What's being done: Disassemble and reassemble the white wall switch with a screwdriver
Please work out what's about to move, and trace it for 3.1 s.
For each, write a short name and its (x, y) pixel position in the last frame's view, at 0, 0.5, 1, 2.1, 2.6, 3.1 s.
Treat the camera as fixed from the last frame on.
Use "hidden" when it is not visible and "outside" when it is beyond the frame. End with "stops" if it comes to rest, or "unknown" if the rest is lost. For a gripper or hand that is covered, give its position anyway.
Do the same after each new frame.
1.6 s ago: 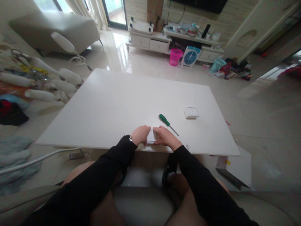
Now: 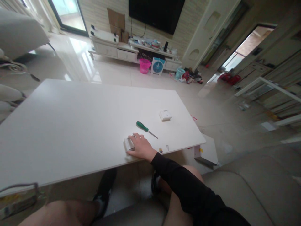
white wall switch: (129, 144) (129, 145) hidden (167, 126) stops

